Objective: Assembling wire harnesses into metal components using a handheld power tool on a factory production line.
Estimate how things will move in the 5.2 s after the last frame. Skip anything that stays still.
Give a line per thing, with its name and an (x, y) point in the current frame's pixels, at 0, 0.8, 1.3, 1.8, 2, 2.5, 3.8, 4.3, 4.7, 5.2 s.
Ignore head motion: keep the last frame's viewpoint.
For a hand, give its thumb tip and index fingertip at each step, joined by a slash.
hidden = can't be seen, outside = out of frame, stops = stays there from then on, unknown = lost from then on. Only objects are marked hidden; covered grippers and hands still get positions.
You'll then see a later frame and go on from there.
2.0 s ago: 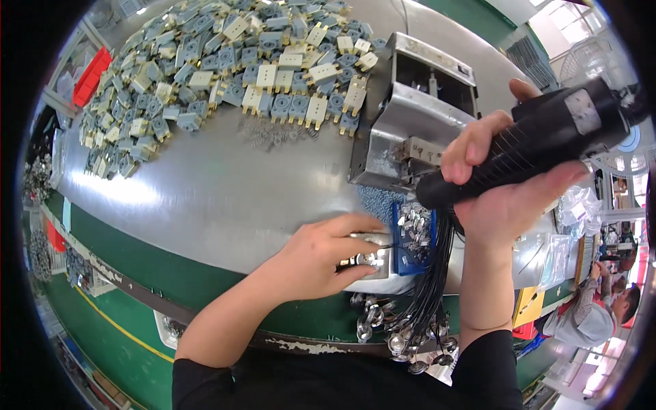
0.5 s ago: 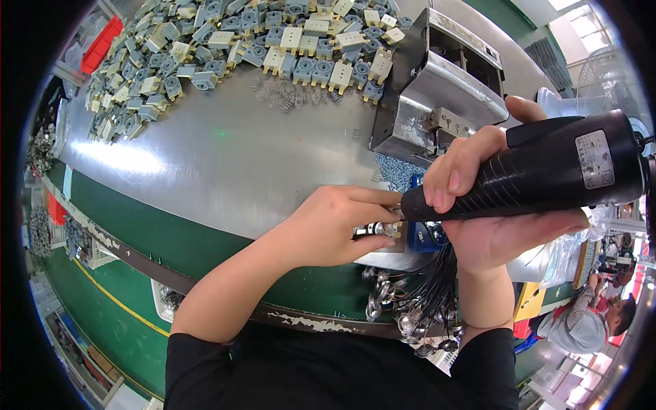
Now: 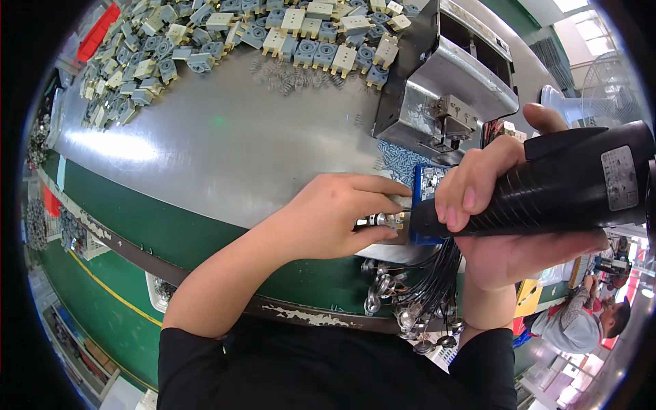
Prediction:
black electric screwdriver: (543, 188) (542, 244) (553, 219) (562, 113) (557, 108) (556, 112) (551, 172) (549, 190) (538, 187) (536, 205)
right hand: (620, 259)/(517, 83) (596, 288)/(510, 93) (620, 300)/(586, 95) (634, 155)/(563, 54) (630, 146)/(557, 51) (630, 147)/(554, 48) (642, 259)/(531, 58) (631, 278)/(524, 66) (611, 282)/(497, 64) (587, 303)/(481, 87)

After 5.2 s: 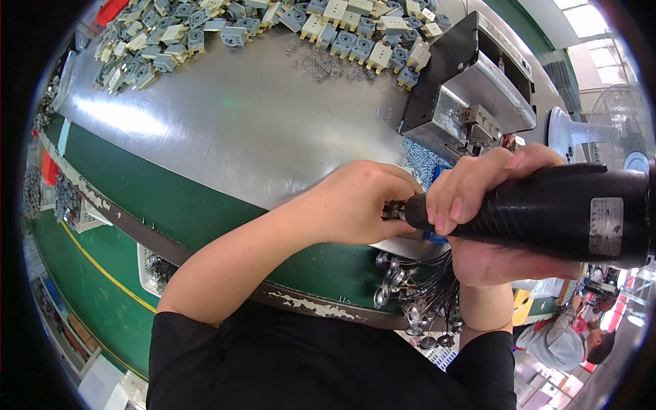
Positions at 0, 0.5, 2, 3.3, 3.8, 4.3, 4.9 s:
black electric screwdriver: (543, 213) (538, 232) (560, 152) stops
left hand: (405, 231)/(409, 209) (406, 231)/(412, 208) (404, 244)/(406, 233) (391, 299)/(418, 272) (396, 305)/(424, 271) (408, 278)/(428, 250) (406, 248)/(413, 201)
right hand: (593, 289)/(517, 102) (579, 315)/(517, 113) (417, 247)/(424, 220) (470, 247)/(472, 236) (463, 254)/(467, 247) (436, 316)/(458, 301) (433, 247)/(440, 232)

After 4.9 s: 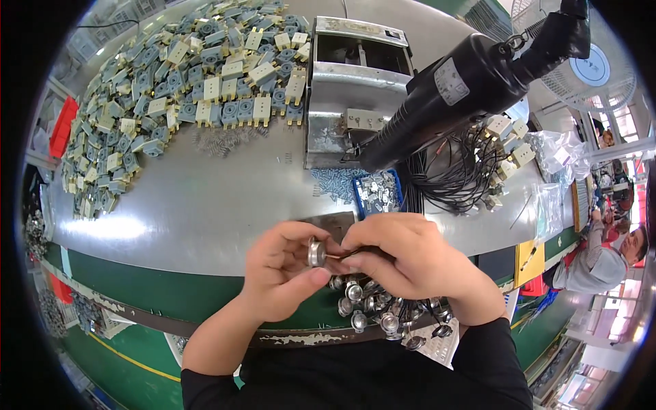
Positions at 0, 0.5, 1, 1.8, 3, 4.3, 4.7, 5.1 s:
round metal capsule with black wire: (317, 252) (314, 253) (312, 254) (338, 270) (334, 229) (374, 270) (333, 238) (326, 233)
left hand: (326, 274)/(321, 230) (321, 309)/(306, 295) (320, 273)/(319, 247) (336, 293)/(350, 263) (324, 236)/(324, 226) (359, 265)/(360, 258) (334, 243)/(336, 228) (327, 240)/(327, 223)
right hand: (349, 265)/(345, 251) (346, 279)/(346, 273) (353, 266)/(343, 257) (362, 273)/(362, 263) (363, 259)/(347, 227) (379, 248)/(380, 245) (367, 265)/(336, 224) (366, 240)/(335, 200)

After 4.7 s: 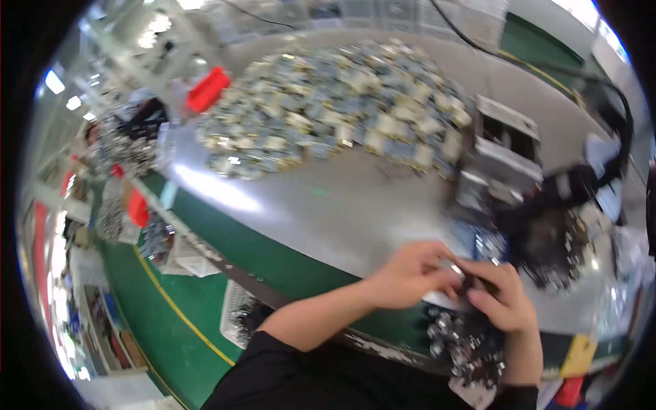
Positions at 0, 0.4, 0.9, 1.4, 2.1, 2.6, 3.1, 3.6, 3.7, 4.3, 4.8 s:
round metal capsule with black wire: (453, 272) (452, 266) (447, 274) (449, 264) (464, 259) (503, 239) (494, 231) (476, 230) (475, 231) (460, 285) (465, 260)
grey and cream switch body with brass terminals: hidden hidden hidden (341, 190) (432, 248) (453, 277) (450, 273) stops
left hand: (452, 276)/(456, 266) (449, 271)/(453, 259) (344, 173)/(335, 152) (339, 198)/(338, 178) (420, 247)/(435, 222) (446, 283)/(454, 267) (443, 282)/(445, 274) (450, 237)/(444, 219) (446, 235)/(443, 220) (440, 268)/(447, 259) (444, 284)/(450, 265)
right hand: (471, 298)/(459, 262) (477, 279)/(467, 243) (488, 282)/(487, 264) (495, 270)/(495, 265) (496, 271)/(491, 264) (506, 269)/(508, 262) (502, 264)/(504, 252) (496, 257)/(502, 247) (493, 262)/(501, 250) (484, 291)/(485, 289) (487, 273)/(481, 269)

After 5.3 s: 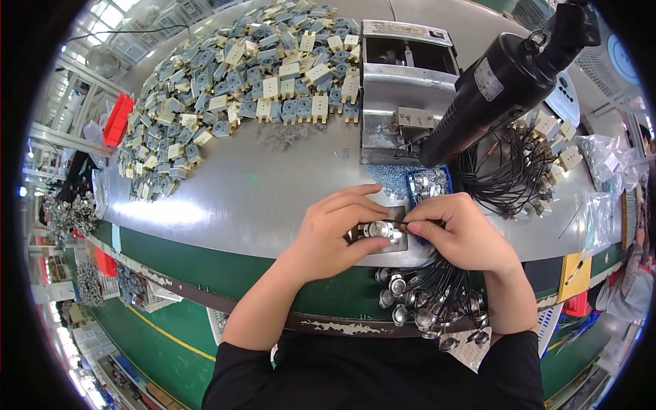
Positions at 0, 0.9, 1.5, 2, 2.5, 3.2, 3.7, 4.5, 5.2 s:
black electric screwdriver: (484, 97) (484, 97) (484, 97) (484, 97) (484, 97) (483, 111) (483, 57) (454, 106) (410, 200)
left hand: (382, 244)/(381, 218) (385, 246)/(389, 223) (385, 244)/(389, 221) (388, 245)/(384, 223) (389, 246)/(384, 223) (384, 243)/(388, 224) (385, 246)/(388, 226) (387, 244)/(389, 225) (394, 245)/(394, 225)
right hand: (413, 228)/(410, 225) (417, 228)/(406, 220) (419, 214)/(410, 206) (407, 230)/(400, 225) (400, 227)/(397, 215) (553, 110)/(496, 57) (589, 84)/(482, 7) (577, 110)/(440, 35) (540, 272)/(423, 109)

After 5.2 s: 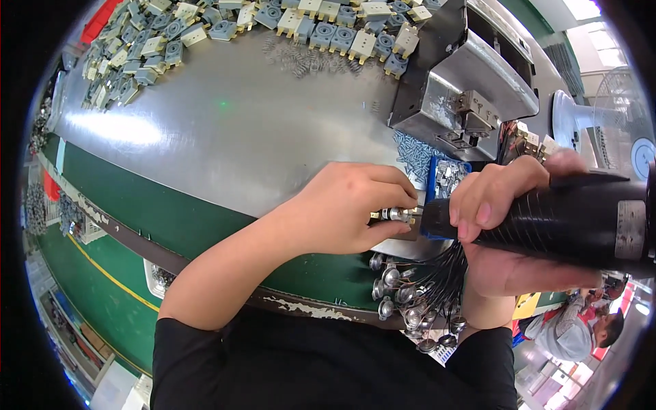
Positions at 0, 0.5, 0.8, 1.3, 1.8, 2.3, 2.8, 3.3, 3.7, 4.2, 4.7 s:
black electric screwdriver: (548, 218) (546, 246) (589, 219) (598, 123) (591, 121) (600, 153) (594, 141) (593, 178) (592, 201) (584, 212) (561, 198)
grey and cream switch body with brass terminals: (384, 215) (387, 213) (385, 213) (378, 213) (378, 215) (379, 208) (379, 209) (378, 203) (380, 206) (381, 208) (383, 211)
left hand: (401, 230)/(408, 208) (397, 226)/(408, 206) (396, 226)/(407, 206) (390, 228)/(403, 206) (391, 229)/(404, 207) (400, 227)/(410, 199) (399, 226)/(406, 199) (405, 216)/(411, 184) (403, 223)/(403, 211) (399, 223)/(398, 211) (402, 232)/(402, 203)
right hand: (596, 310)/(551, 121) (565, 348)/(552, 177) unknown

